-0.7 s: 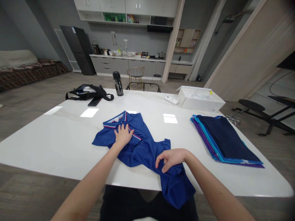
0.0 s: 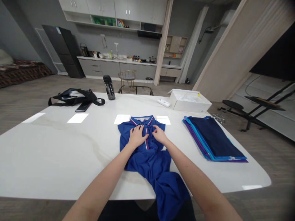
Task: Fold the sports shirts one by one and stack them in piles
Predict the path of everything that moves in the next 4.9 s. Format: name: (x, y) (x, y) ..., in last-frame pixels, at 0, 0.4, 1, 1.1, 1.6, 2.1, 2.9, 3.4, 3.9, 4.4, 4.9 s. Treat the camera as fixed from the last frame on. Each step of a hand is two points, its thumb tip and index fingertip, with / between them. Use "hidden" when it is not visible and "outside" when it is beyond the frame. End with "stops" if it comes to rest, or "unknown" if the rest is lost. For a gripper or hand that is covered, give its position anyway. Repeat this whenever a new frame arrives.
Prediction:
blue polo shirt with striped trim: (148, 160) (145, 158) (144, 142) (144, 138) (145, 129) (144, 132) (144, 128) (145, 133) (147, 140) (143, 134) (135, 139)
left hand: (147, 134)/(145, 126) (137, 128)/(140, 126) (138, 117)/(139, 115) (138, 114)/(139, 112) (127, 104)/(128, 102) (115, 112)/(106, 111) (108, 111)/(104, 106) (149, 128)/(149, 123) (150, 132)/(152, 129) (138, 152)/(146, 146) (119, 172)/(124, 170)
right hand: (153, 133)/(152, 126) (143, 129)/(144, 127) (143, 116)/(143, 114) (143, 114)/(143, 112) (151, 106)/(150, 106) (150, 113)/(156, 108) (174, 115)/(174, 114) (154, 123)/(152, 122) (156, 136)/(153, 133) (146, 155)/(146, 142) (155, 155)/(155, 149)

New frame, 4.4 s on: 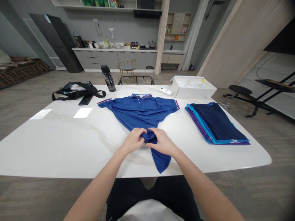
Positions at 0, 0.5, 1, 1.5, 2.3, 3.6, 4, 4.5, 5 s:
blue polo shirt with striped trim: (144, 120) (137, 124) (132, 127) (131, 135) (135, 134) (140, 141) (140, 141) (141, 135) (142, 134)
left hand: (141, 138)/(148, 133) (124, 155)/(129, 153) (89, 159)/(94, 154) (104, 178)/(109, 163) (137, 170)/(142, 162) (86, 192)/(97, 185) (83, 194)/(93, 192) (132, 157)/(136, 151) (128, 109)/(125, 105)
right hand: (149, 141)/(148, 129) (157, 140)/(157, 135) (164, 150)/(161, 145) (163, 164)/(158, 159) (188, 169)/(180, 164) (207, 179)/(200, 176) (213, 185)/(204, 179) (168, 154)/(164, 152) (156, 104)/(159, 103)

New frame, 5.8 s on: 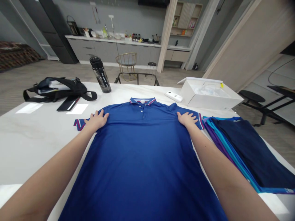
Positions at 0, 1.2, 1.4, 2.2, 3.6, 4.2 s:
blue polo shirt with striped trim: (142, 153) (142, 142) (142, 140) (142, 146) (138, 136) (144, 150)
left hand: (108, 113)/(103, 109) (134, 104)/(130, 99) (134, 101)/(131, 97) (111, 111)/(109, 106) (123, 100)/(121, 95) (138, 129)/(136, 121)
right hand: (179, 112)/(190, 113) (150, 104)/(154, 100) (150, 101)/(153, 98) (182, 111)/(192, 112) (150, 98)/(152, 96) (154, 126)/(157, 119)

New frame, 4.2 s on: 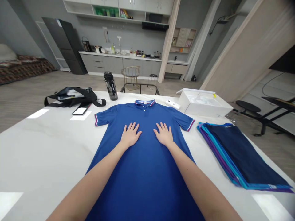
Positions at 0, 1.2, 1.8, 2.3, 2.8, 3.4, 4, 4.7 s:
blue polo shirt with striped trim: (145, 150) (146, 165) (145, 171) (146, 172) (146, 167) (147, 168) (145, 171) (147, 172)
left hand: (141, 131)/(139, 124) (123, 211)/(120, 186) outside outside outside outside outside outside
right hand: (154, 130)/(157, 124) (193, 216)/(191, 192) outside outside outside outside outside outside

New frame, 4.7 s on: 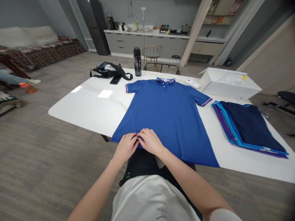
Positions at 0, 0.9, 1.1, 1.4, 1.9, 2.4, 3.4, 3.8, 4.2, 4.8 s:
left hand: (138, 141)/(141, 138) (126, 144)/(131, 140) (120, 142)/(125, 137) (117, 143)/(121, 140) (137, 150)/(144, 146) (164, 153)/(166, 149) (158, 154)/(163, 153) (160, 156)/(165, 156) (151, 124)/(151, 115) (144, 115)/(143, 107)
right hand: (140, 139)/(139, 137) (138, 147)/(136, 146) (137, 147)/(135, 147) (137, 148)/(135, 147) (149, 149)/(145, 145) (177, 153)/(173, 147) (221, 166)/(217, 163) (222, 167)/(217, 164) (194, 133)/(193, 126) (191, 125)/(194, 118)

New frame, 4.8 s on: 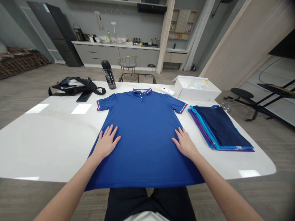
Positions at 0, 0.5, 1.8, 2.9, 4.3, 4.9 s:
blue polo shirt with striped trim: (142, 134) (142, 134) (140, 117) (137, 121) stops
left hand: (120, 137)/(118, 127) (134, 133)/(134, 123) (177, 97)/(172, 92) (136, 95)/(136, 96) (130, 95)/(130, 96) (133, 94)/(131, 95)
right hand: (172, 137)/(174, 129) (167, 128)/(169, 122) (168, 88)/(169, 90) (154, 92)/(153, 92) (152, 89)/(152, 89) (156, 89)/(156, 91)

